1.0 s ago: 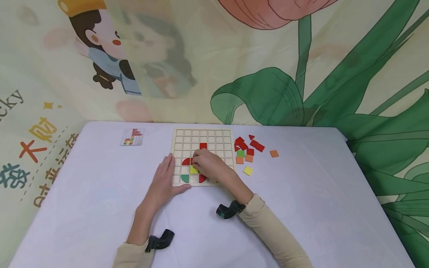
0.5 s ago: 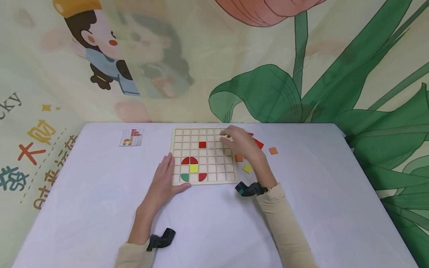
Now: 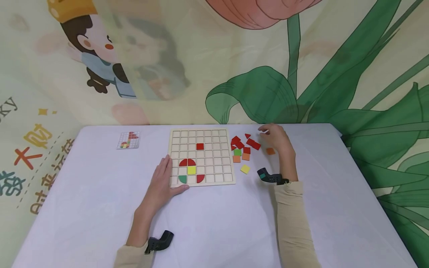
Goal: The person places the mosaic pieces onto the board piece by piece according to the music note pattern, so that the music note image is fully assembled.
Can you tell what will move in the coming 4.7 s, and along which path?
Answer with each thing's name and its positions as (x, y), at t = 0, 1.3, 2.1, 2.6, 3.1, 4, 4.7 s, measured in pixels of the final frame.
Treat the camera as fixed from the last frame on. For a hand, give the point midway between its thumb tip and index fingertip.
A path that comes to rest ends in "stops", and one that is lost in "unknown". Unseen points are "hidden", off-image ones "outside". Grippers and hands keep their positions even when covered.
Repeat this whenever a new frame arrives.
red square tile: (256, 146) (216, 147) stops
red square tile: (251, 142) (251, 142) (250, 142) (249, 142) (250, 140) (200, 133) (199, 134)
right hand: (259, 133) (214, 148) (231, 138) (249, 142) (249, 143) (198, 135) (197, 138)

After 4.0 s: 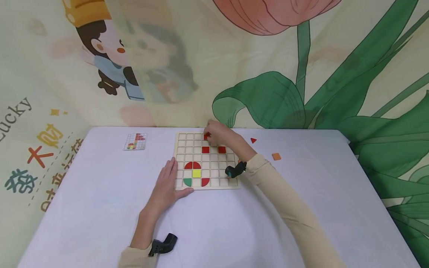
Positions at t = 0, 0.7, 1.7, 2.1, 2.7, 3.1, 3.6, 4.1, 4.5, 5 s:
right hand: (204, 138) (203, 141) (241, 163) (249, 158) (273, 150) (269, 156) (247, 165) (237, 156) (241, 158) (230, 153)

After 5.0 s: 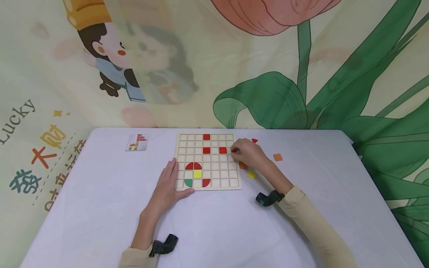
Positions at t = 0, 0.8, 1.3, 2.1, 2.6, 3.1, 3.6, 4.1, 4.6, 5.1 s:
red triangle tile: (255, 141) (255, 141) (255, 141) (254, 140) (254, 140) (241, 139) (221, 142) stops
right hand: (231, 153) (228, 153) (234, 147) (254, 142) (253, 145) (237, 141) (217, 146) (219, 146) (218, 145) (223, 144)

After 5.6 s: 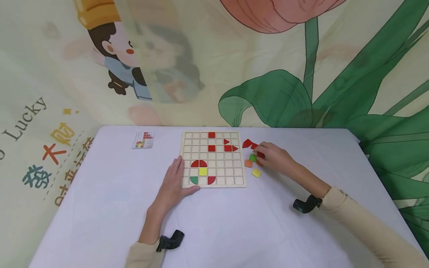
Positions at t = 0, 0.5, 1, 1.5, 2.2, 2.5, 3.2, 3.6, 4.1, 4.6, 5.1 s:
orange square tile: (259, 162) (263, 165) (263, 165) (223, 167) (193, 169) stops
right hand: (254, 158) (264, 172) (264, 170) (222, 170) (191, 175) (194, 176) (224, 184) (244, 190) (247, 166) stops

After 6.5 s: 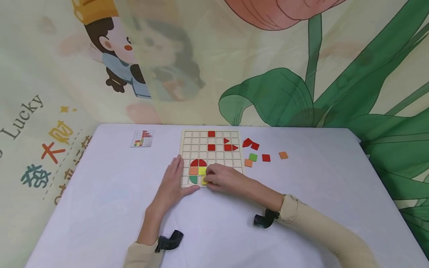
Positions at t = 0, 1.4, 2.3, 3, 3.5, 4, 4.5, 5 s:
orange square tile: (249, 163) (249, 163) (249, 163) (244, 164) (212, 170) stops
right hand: (205, 186) (223, 191) (246, 168) (242, 168) (210, 175) (208, 175) (208, 178) (214, 182)

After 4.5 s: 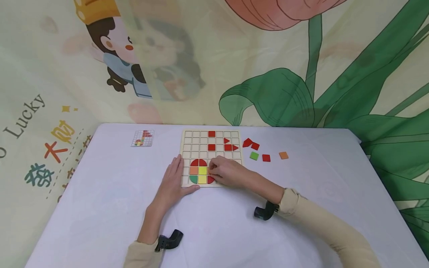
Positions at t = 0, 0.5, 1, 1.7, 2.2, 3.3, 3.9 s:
red triangle tile: (245, 144) (245, 144) (245, 144) (245, 144) (245, 145) (238, 140) (219, 132)
right hand: (208, 178) (215, 181) (224, 180) (263, 159) (244, 149) (233, 142) (215, 135)

